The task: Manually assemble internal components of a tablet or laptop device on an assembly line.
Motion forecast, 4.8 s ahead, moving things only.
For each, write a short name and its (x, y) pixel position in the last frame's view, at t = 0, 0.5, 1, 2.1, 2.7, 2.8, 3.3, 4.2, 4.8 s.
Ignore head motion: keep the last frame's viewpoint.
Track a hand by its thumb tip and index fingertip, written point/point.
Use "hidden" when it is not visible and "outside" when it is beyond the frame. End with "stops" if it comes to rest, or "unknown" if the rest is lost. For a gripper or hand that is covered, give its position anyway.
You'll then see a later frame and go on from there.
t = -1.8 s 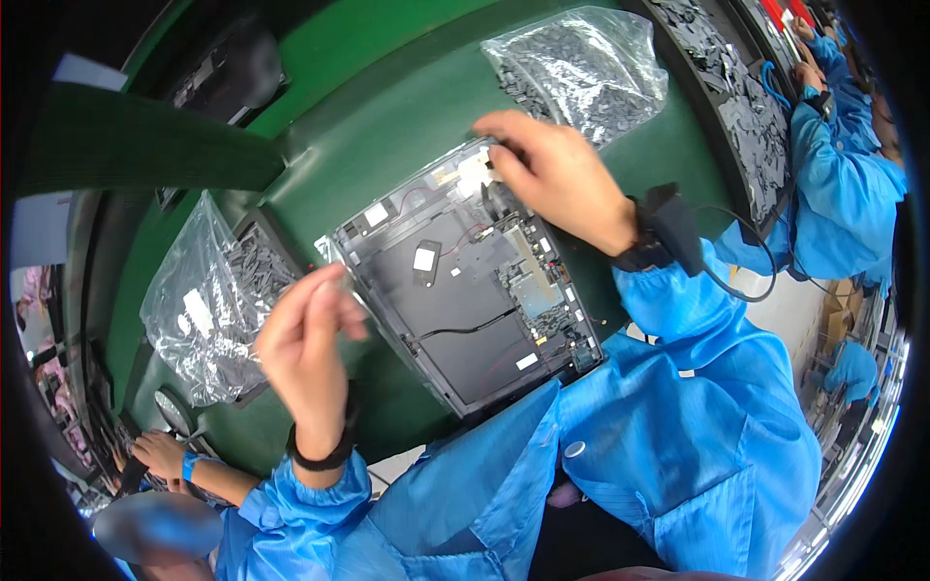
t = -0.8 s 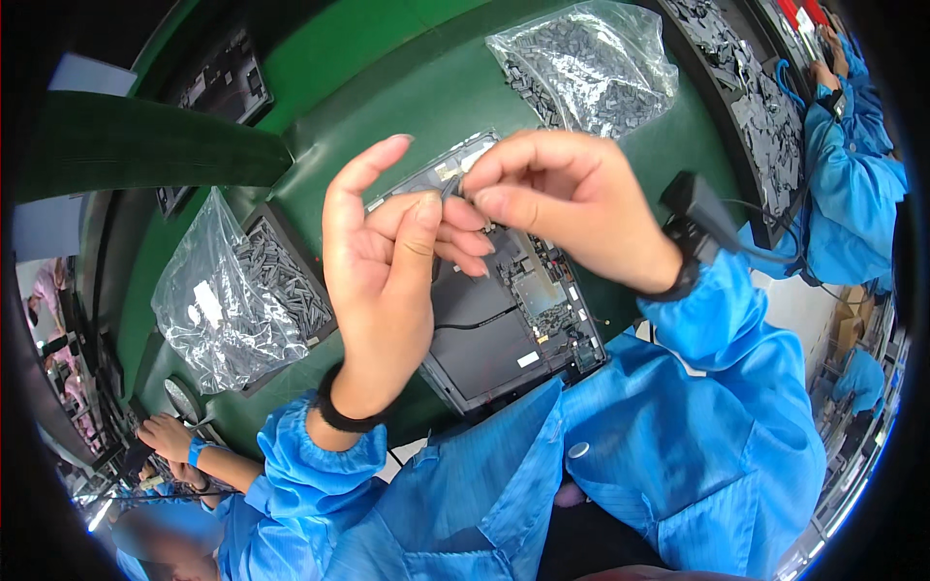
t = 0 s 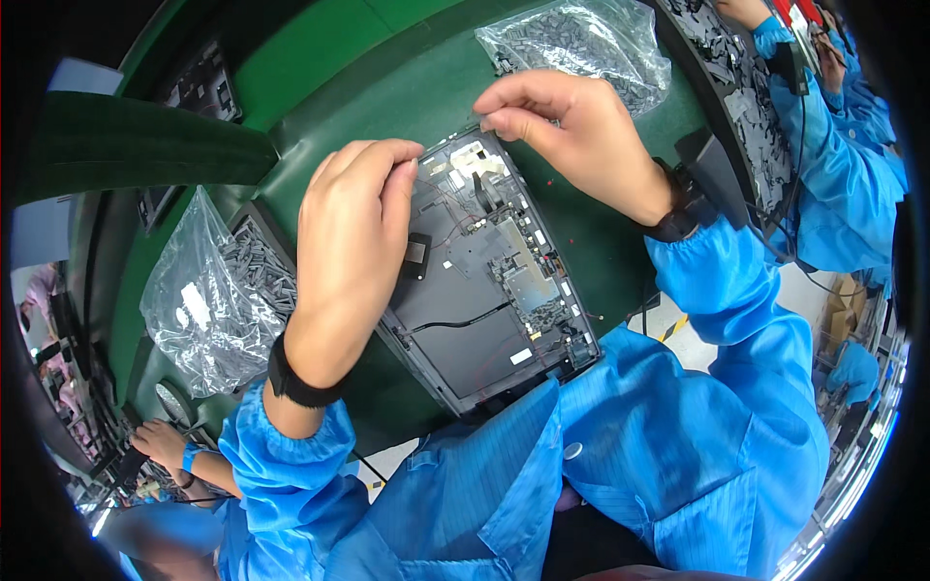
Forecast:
open gray tablet chassis: (465, 273) (465, 273) (465, 273) (465, 273) (465, 273) (465, 273) (465, 273) (466, 256) outside
flat gray cover plate: (456, 259) (456, 259) (456, 259) (466, 254) (479, 186) (470, 162) (466, 155) hidden hidden
left hand: (403, 164)/(408, 153) (435, 157)/(428, 151) (436, 149)/(426, 158) (450, 279)/(436, 256) (452, 172)/(446, 171) (426, 148)/(423, 133) (431, 152)/(427, 145) (406, 280)/(405, 247) (347, 40)/(344, 50)
right hand: (493, 118)/(486, 108) (478, 140)/(476, 130) (477, 136)/(479, 126) (500, 255)/(489, 230) (531, 213)/(512, 199) (517, 198)/(499, 178) (505, 193)/(489, 174) (627, 254)/(610, 188) outside

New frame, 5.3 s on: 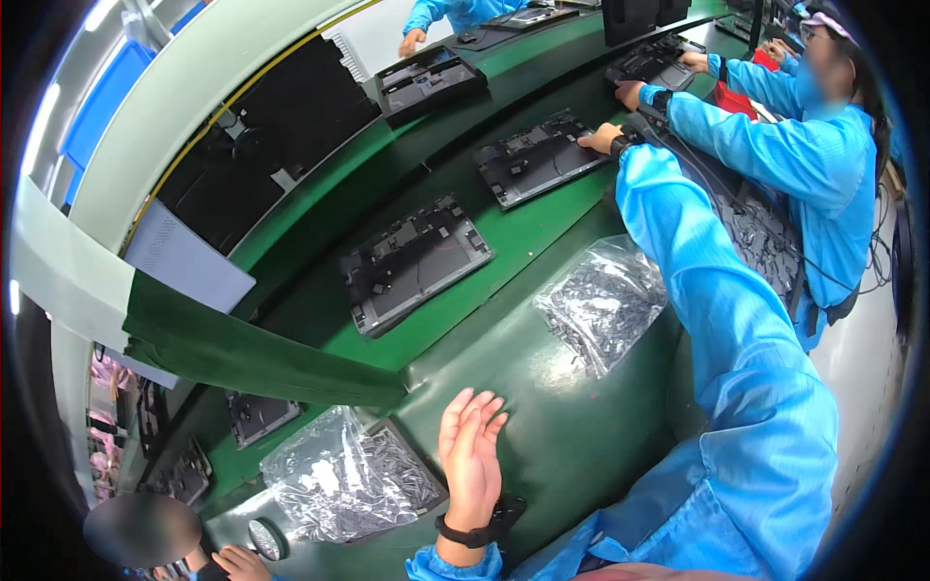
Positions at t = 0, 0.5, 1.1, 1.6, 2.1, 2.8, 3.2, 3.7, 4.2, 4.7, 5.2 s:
open gray tablet chassis: (541, 157) (552, 193) (555, 467) (550, 459) stops
small dark plastic clip: hidden hidden hidden hidden hidden (587, 370) (589, 350) (582, 358) (546, 373) stops
left hand: (481, 405)/(479, 381) (526, 264)/(537, 263) (484, 465)/(503, 447) (405, 475)/(401, 470) (392, 476)/(387, 473) (474, 444)/(476, 434) (484, 425)/(483, 418) stops
right hand: (597, 135)/(616, 133) (633, 204)/(636, 183) (576, 407)/(560, 394) (605, 470)/(589, 460) (597, 351)/(595, 348) (595, 370)/(597, 365) (596, 350)/(594, 343) (590, 360)/(588, 352) (557, 376)/(560, 370) (545, 374)/(546, 368) (547, 372)/(543, 361)

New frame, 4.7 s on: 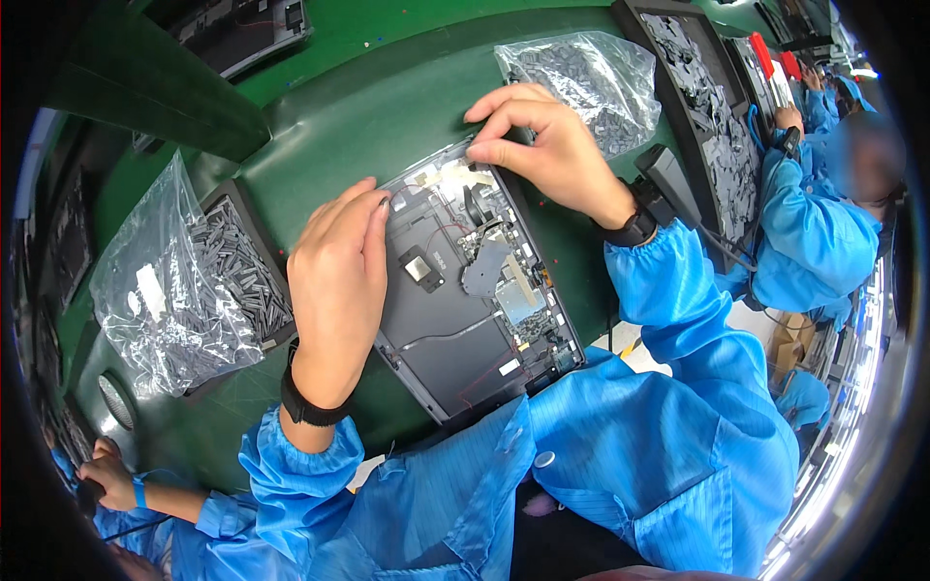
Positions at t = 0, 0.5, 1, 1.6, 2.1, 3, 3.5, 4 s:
thin gray plastic strip: (385, 200) (385, 202) (387, 201) (389, 200) (456, 224) (470, 184) (439, 153) (436, 149)
right hand: (479, 152)/(483, 144) (484, 151)/(479, 135) (492, 155)/(479, 133) (490, 156)/(474, 134) (479, 210)/(465, 206) (490, 188)/(498, 172) (465, 151)/(473, 145) (461, 151)/(459, 142)

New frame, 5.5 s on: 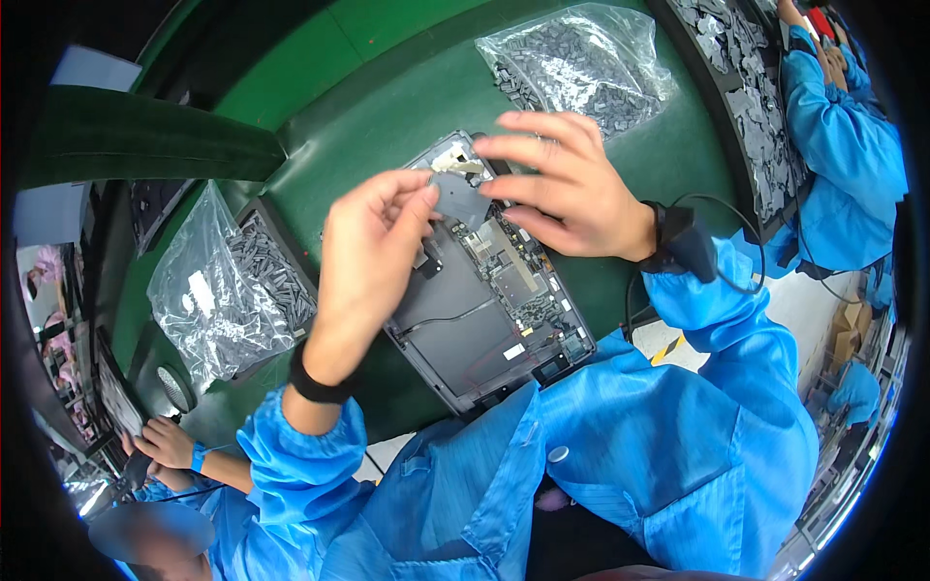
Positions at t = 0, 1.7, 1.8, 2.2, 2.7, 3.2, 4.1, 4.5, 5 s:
open gray tablet chassis: (462, 273) (462, 273) (462, 273) (462, 273) (462, 273) (462, 273) (480, 228) outside (199, 75)
flat gray cover plate: (459, 199) (460, 158) (458, 158) (453, 159) (451, 158) (457, 156) hidden hidden hidden
left hand: (436, 194)/(436, 184) (419, 160)/(418, 154) (420, 161)/(419, 155) (415, 162)/(416, 149) (415, 163)/(415, 152) (418, 162)/(421, 145) (410, 242)/(418, 204) (331, 63)/(354, 52) (403, 151)/(411, 133)
right hand: (511, 214)/(496, 192) (497, 193)/(483, 176) (495, 194)/(487, 177) (497, 199)/(485, 178) (484, 207)/(484, 193) (492, 208)/(489, 190) (688, 290)/(713, 211) outside outside

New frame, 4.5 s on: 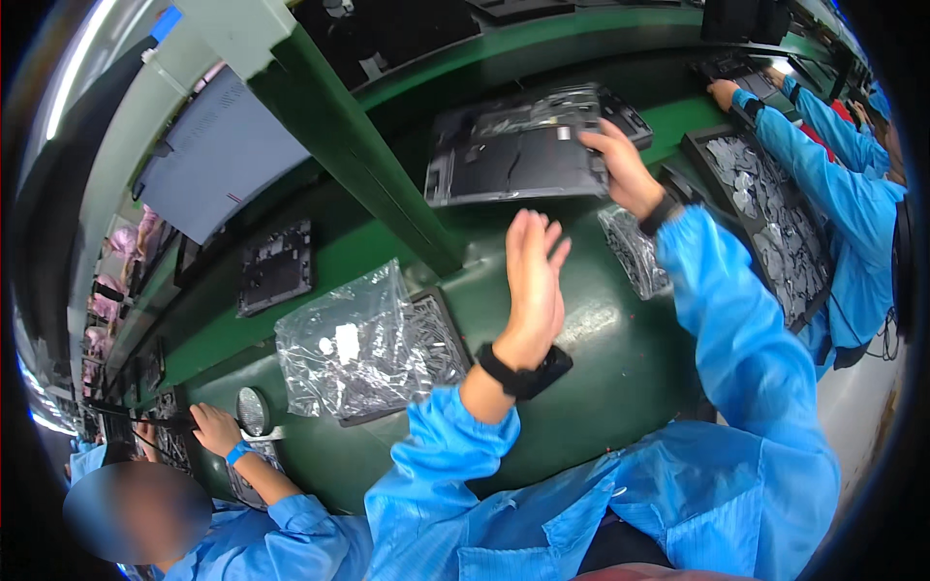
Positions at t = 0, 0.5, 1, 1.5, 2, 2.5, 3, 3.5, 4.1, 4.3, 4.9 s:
open gray tablet chassis: (516, 148) (446, 187) stops
open gray tablet chassis: (613, 113) (613, 113) (571, 137) (592, 221) (572, 377) (567, 370) stops
thin gray plastic strip: hidden hidden hidden hidden hidden hidden hidden hidden hidden (435, 351) (530, 363)
small dark plastic clip: hidden hidden hidden hidden hidden hidden hidden (612, 235) (581, 279) stops
left hand: (530, 214)/(528, 209) (542, 284)/(544, 273) (568, 237)/(562, 232) (526, 232)/(533, 225) (492, 369)/(520, 365) (541, 341)/(540, 327) (562, 336)/(553, 329) (448, 360)/(447, 350) (423, 354)/(420, 353) (430, 355)/(430, 355) (529, 365)/(528, 362)
right hand: (580, 135)/(573, 124) (471, 152)/(477, 142) (596, 123)/(614, 125) (664, 247)/(667, 228) (594, 302)/(575, 283) (626, 358)/(613, 336) (623, 250)/(621, 241) (618, 235)/(621, 231) (590, 276)/(595, 273) (582, 279)/(586, 272) (587, 279)/(578, 267)

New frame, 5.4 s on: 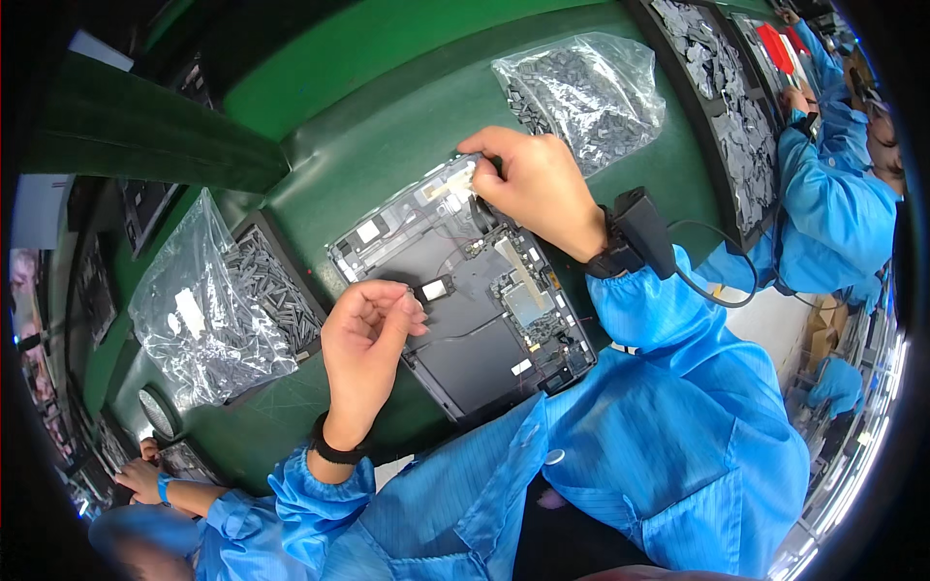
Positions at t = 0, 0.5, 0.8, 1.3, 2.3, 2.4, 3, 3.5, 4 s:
thin gray plastic strip: (408, 293) (437, 265) (463, 262) (470, 242) (460, 160) (468, 156) (453, 148) (453, 162) (441, 164)
left hand: (405, 298)/(405, 290) (429, 288)/(416, 254) (448, 269)/(446, 228) (453, 252)/(442, 205) (450, 176)/(448, 160) (458, 178)/(453, 162) (434, 163)/(429, 149) (440, 169)/(435, 163) (434, 177)/(425, 182)
right hand: (483, 162)/(468, 146) (476, 256)/(467, 241) (485, 265)/(482, 252) (488, 230)/(484, 227) (479, 171)/(454, 101) (475, 178)/(443, 108) (472, 148)/(480, 130) (476, 167)/(474, 154) (475, 167)/(476, 160)

